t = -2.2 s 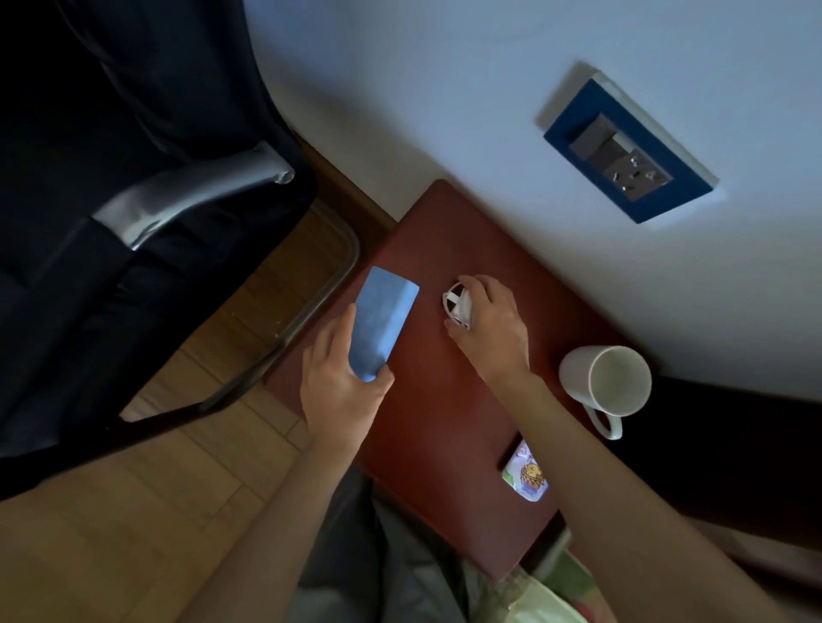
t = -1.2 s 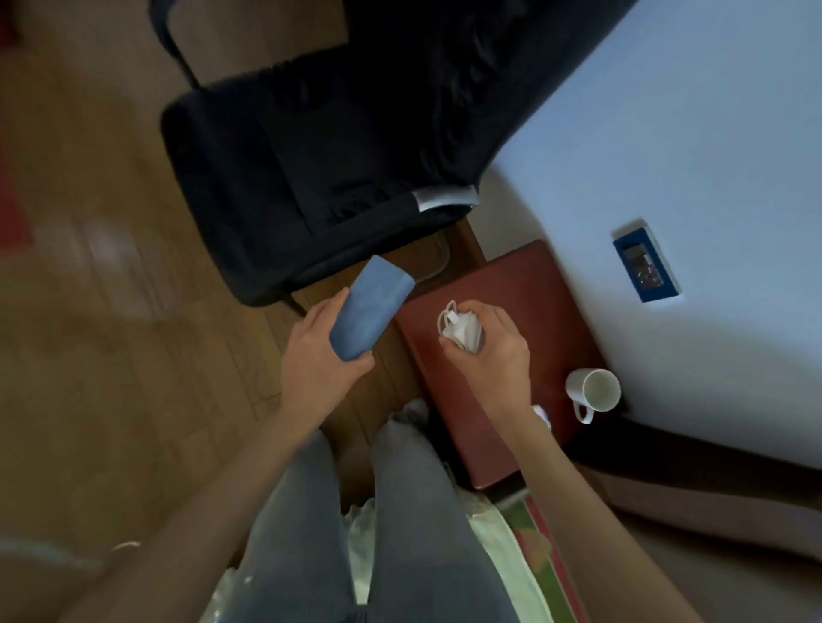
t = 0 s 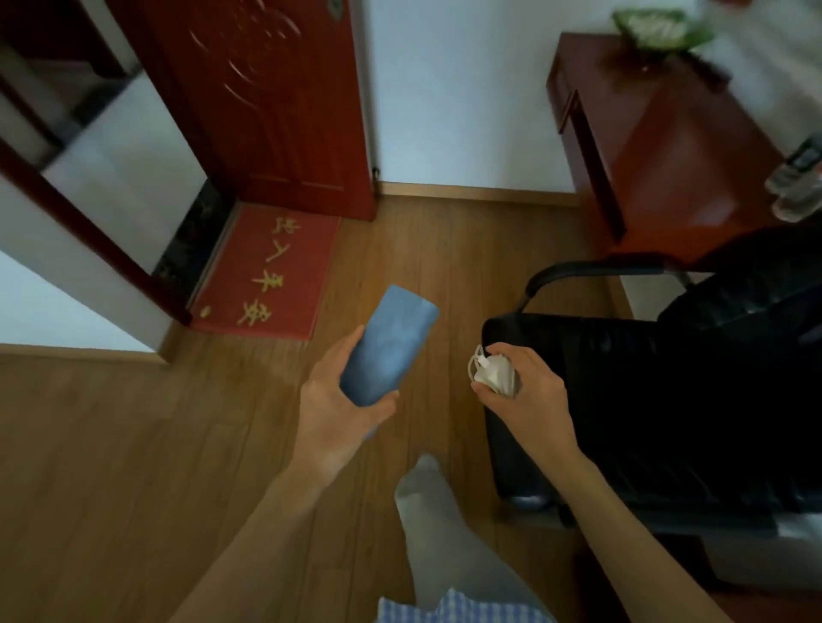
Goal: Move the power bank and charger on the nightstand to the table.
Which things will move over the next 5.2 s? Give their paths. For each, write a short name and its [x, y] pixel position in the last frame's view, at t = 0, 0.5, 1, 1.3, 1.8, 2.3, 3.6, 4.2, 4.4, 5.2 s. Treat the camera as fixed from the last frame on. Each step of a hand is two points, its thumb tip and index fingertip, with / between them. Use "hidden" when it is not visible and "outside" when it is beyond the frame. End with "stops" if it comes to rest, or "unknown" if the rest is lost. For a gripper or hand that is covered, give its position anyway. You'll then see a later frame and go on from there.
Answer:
blue power bank: [388, 346] [413, 162] [426, 83] [450, 71] [539, 33] [621, 47] [669, 87] [669, 75] stops
white charger with cable: [495, 372] [498, 167] [502, 79] [515, 76] [597, 37] [663, 34] [692, 72] [707, 75] [711, 85] [712, 88]
left hand: [396, 396]/[365, 326] [422, 174]/[400, 128] [415, 80]/[418, 55] [445, 60]/[442, 38] [537, 17]/[540, 1] [611, 31]/[622, 12] [667, 71]/[674, 60] [664, 59]/[678, 49] [667, 52]/[678, 50] [623, 86]/[635, 88]
right hand: [475, 384]/[489, 350] [484, 179]/[494, 151] [486, 86]/[501, 62] [500, 81]/[514, 63] [584, 38]/[600, 23] [651, 33]/[671, 21] [683, 67]/[702, 64] [697, 72]/[716, 69] [701, 84]/[718, 80] [698, 86]/[728, 80]

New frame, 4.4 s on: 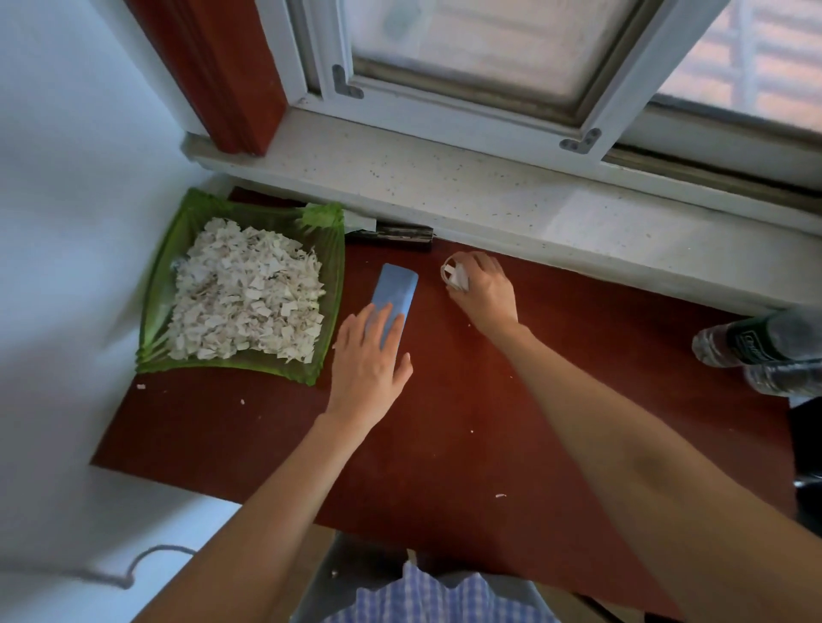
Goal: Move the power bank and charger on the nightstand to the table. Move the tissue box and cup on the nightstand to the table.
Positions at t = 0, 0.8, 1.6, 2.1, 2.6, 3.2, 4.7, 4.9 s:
left hand: [402, 350]/[395, 318] [419, 441]/[416, 406] [418, 448]/[418, 406] outside outside outside outside outside
right hand: [454, 292]/[458, 263] [444, 289]/[458, 243] [557, 508]/[588, 483] outside outside outside outside outside

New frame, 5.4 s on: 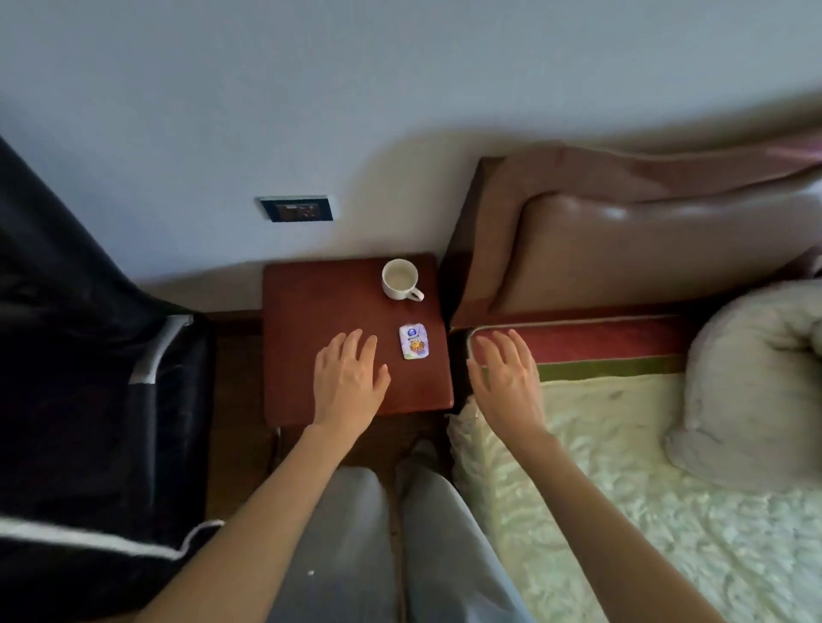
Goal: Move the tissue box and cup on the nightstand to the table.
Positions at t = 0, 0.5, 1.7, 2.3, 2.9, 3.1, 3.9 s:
small purple tissue pack: [414, 340] [414, 340] [366, 342] [338, 330] [287, 390] [254, 485] outside
white mug: [401, 280] [401, 280] [401, 280] [389, 298] [378, 348] [351, 396] outside
left hand: [379, 368]/[367, 343] [411, 346]/[394, 327] [369, 346]/[365, 335] [342, 333]/[339, 322] [297, 393]/[283, 378] [268, 477]/[246, 466] outside
right hand: [475, 359]/[484, 351] [454, 342]/[461, 332] [411, 307]/[423, 289] [395, 292]/[400, 296] [382, 345]/[387, 344] [356, 393]/[362, 393] outside

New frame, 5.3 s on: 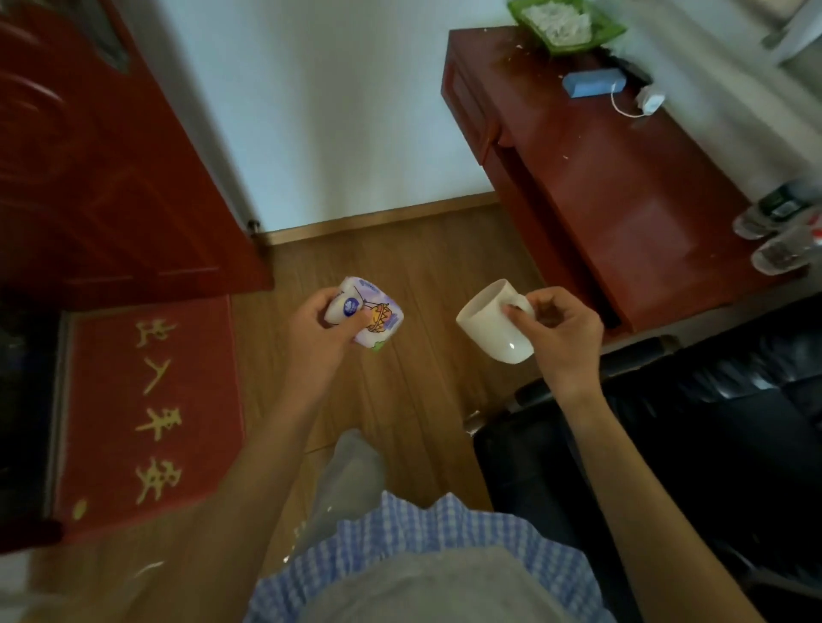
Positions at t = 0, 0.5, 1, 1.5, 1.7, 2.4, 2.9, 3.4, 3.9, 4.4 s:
small purple tissue pack: [366, 311] [430, 174] [534, 108] [582, 107] [587, 110] [592, 120] [595, 113] stops
white mug: [498, 321] [516, 219] [614, 148] [651, 125] [654, 118] [664, 111] [673, 116] [669, 145] [718, 164] [725, 173]
left hand: [371, 311]/[359, 293] [432, 161]/[427, 150] [543, 92]/[543, 87] [590, 93]/[592, 87] [593, 97]/[596, 92] [601, 107]/[596, 105] [591, 106]/[594, 94] [588, 165]/[605, 156] stops
right hand: [506, 308]/[519, 306] [526, 195]/[536, 198] [627, 130]/[633, 128] [664, 114]/[669, 110] [666, 110]/[671, 104] [676, 105]/[680, 101] [684, 109]/[690, 106] [684, 138]/[683, 142] [728, 155]/[720, 165] [728, 169]/[720, 179]

